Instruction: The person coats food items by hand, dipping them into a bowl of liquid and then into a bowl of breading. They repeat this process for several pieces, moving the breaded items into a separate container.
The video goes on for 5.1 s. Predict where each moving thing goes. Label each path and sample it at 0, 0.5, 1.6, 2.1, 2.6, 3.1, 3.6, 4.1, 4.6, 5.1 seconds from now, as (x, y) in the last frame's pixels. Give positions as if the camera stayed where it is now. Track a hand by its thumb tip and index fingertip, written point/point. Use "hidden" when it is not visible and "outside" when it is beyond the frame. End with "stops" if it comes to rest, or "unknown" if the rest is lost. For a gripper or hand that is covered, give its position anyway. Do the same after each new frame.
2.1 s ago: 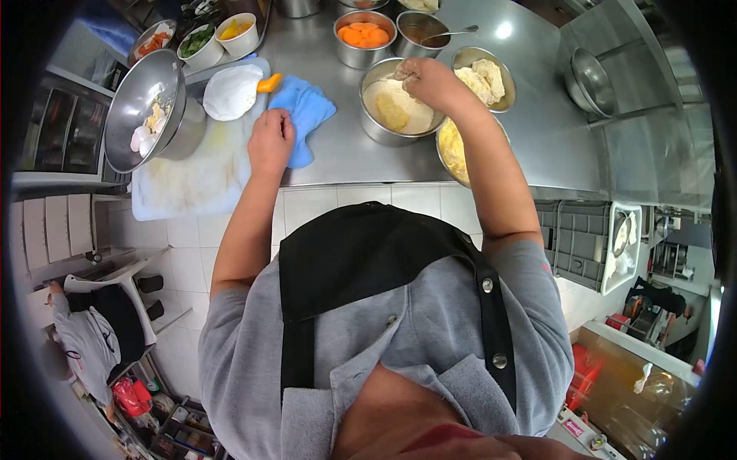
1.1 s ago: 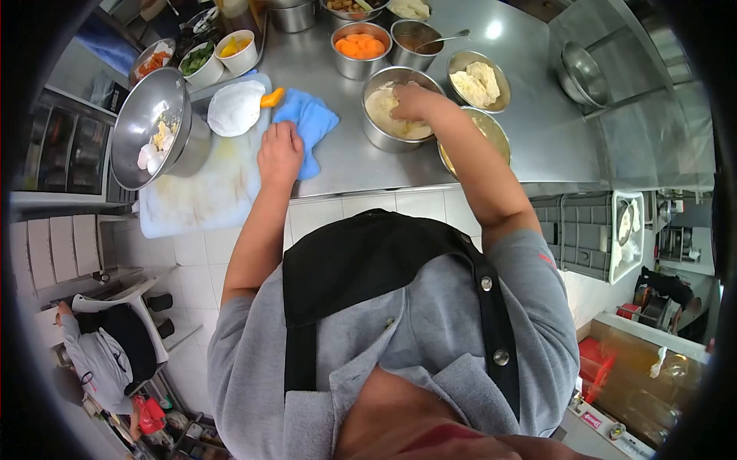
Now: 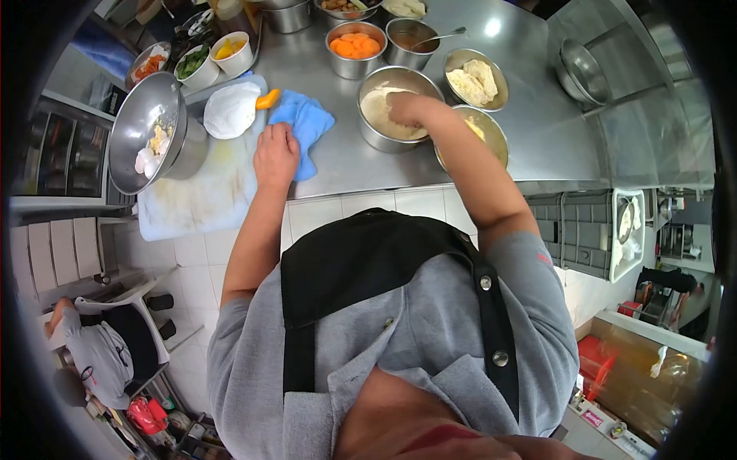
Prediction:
left hand: (290, 137)/(288, 131) (289, 136)/(287, 130) (289, 136)/(286, 132) (370, 118)/(359, 89) (367, 114)/(364, 87) (371, 114)/(367, 89) (372, 115)/(369, 91) (374, 114)/(367, 94) (295, 133)/(293, 124) (295, 134)/(296, 125)
right hand: (391, 106)/(391, 100) (392, 110)/(391, 97) (392, 103)/(391, 101) (391, 94)/(391, 91) (392, 104)/(390, 97) (393, 101)/(383, 93) (399, 101)/(379, 96) (399, 106)/(380, 91) (389, 117)/(378, 105) (391, 114)/(381, 99)

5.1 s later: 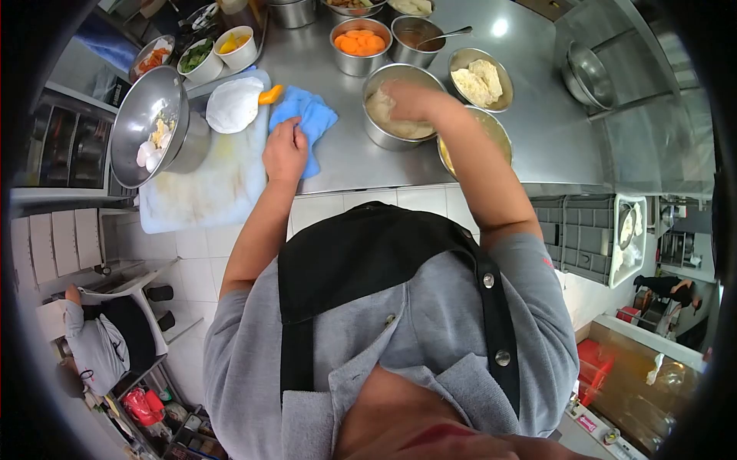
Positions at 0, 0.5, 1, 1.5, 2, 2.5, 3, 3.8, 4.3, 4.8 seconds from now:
right hand: (395, 112)/(385, 97) (404, 112)/(397, 92) (393, 93)/(387, 90) (400, 122)/(393, 100) (394, 97)/(391, 81) (393, 98)/(387, 95) (394, 106)/(390, 99) (402, 107)/(399, 88) (393, 97)/(391, 96) (405, 116)/(403, 100)

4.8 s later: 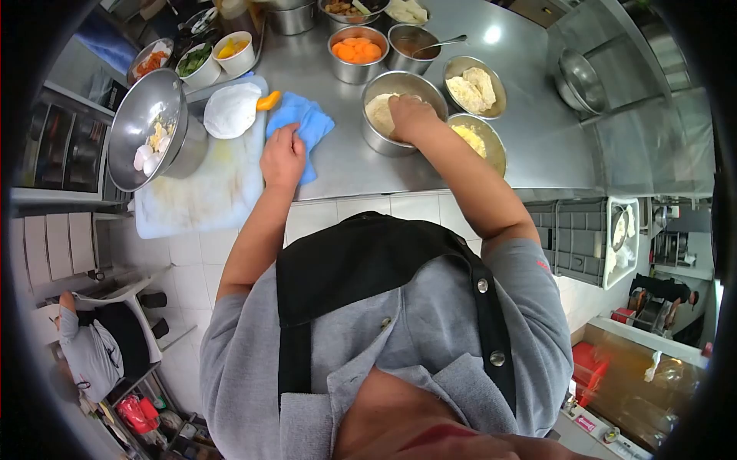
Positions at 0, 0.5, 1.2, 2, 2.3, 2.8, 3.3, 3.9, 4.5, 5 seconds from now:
battered meat slice: (397, 118) (397, 120) (466, 92) (472, 89) stops
battered meat slice: hidden hidden hidden hidden hidden (460, 160) (455, 167) (460, 166) (509, 140) (411, 96)
left hand: (295, 137)/(297, 127) (296, 137)/(298, 127) (295, 136)/(297, 127) (299, 137)/(298, 128) (396, 179)/(396, 170) (446, 169)/(439, 172) (448, 171)/(443, 173) (451, 167)/(445, 167) (438, 179)/(431, 177) (312, 141)/(309, 136)
right hand: (401, 123)/(399, 108) (401, 126)/(400, 114) (477, 83)/(484, 72) (485, 150)/(478, 136) (479, 158)/(470, 143) (473, 164)/(460, 152) (463, 175)/(456, 171) (467, 173)/(459, 161) (525, 146)/(514, 129) (425, 106)/(408, 86)

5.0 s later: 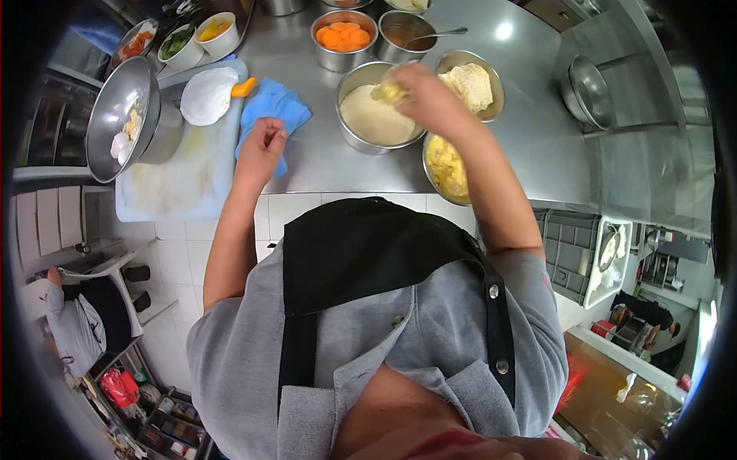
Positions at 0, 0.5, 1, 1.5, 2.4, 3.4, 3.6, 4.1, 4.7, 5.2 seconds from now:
battered meat slice: (390, 92) (375, 120) stops
left hand: (283, 134)/(281, 127) (269, 121)/(267, 116) stops
right hand: (405, 104)/(388, 80) (398, 128)/(388, 108) (381, 116)/(370, 86) (367, 107)/(362, 87) (378, 115)/(382, 92) (374, 124)/(374, 106) (380, 118)/(378, 96) (377, 105)/(367, 90) (381, 127)/(376, 103) (388, 110)/(381, 91)

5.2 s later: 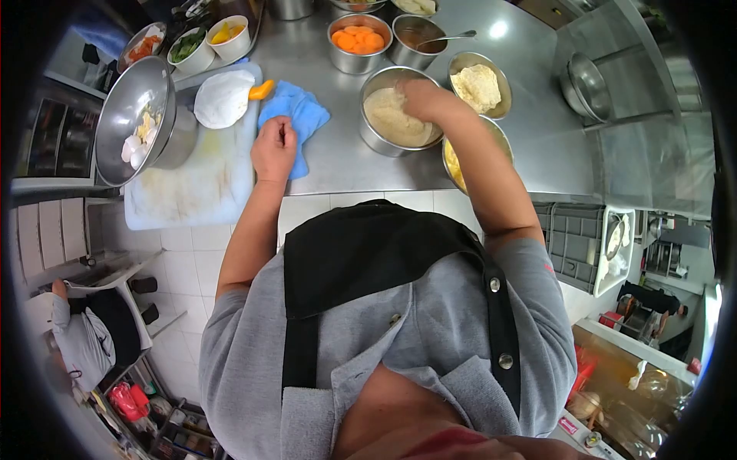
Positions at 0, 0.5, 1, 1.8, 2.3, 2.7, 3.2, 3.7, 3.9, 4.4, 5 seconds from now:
battered meat slice: (397, 117) (398, 118) (399, 118) (402, 110) (400, 119) (399, 111) (410, 107) stops
right hand: (407, 111)/(398, 92) (401, 107)/(390, 95) (397, 114)/(387, 100) (406, 103)/(399, 83) (395, 105)/(392, 98) (399, 115)/(399, 100) (413, 96)/(411, 82) (398, 101)/(394, 92) (406, 96)/(401, 85) (409, 109)/(409, 91) (406, 99)/(398, 91)

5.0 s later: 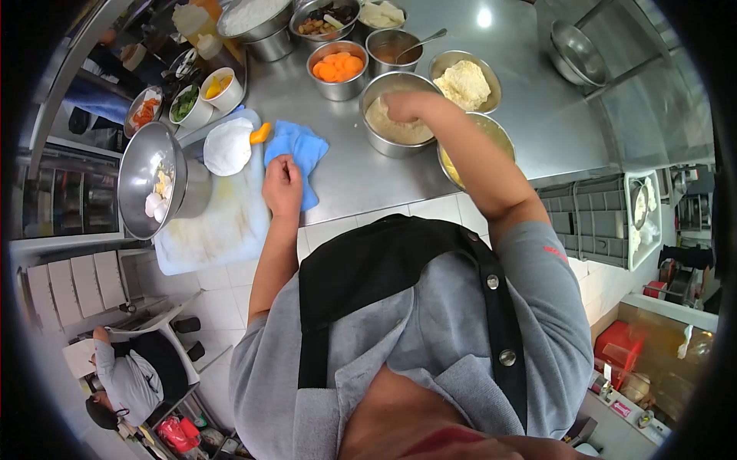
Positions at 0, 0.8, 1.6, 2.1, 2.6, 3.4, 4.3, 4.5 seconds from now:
battered meat slice: (398, 121) (399, 120) (400, 120) (395, 118) (405, 124) (458, 89) (469, 86) (469, 86)
left hand: (288, 163)/(287, 160) (290, 163)/(288, 159) (290, 164)/(288, 161) (289, 162)/(287, 158) (290, 163)/(288, 159) (288, 162)/(287, 159) (292, 162)/(290, 157) (312, 153)/(311, 148)
right hand: (395, 113)/(387, 107) (401, 122)/(400, 106) (395, 112)/(388, 105) (398, 122)/(394, 105) (403, 117)/(401, 98) (452, 87)/(455, 74) (497, 142)/(487, 126) (493, 150)/(483, 138)

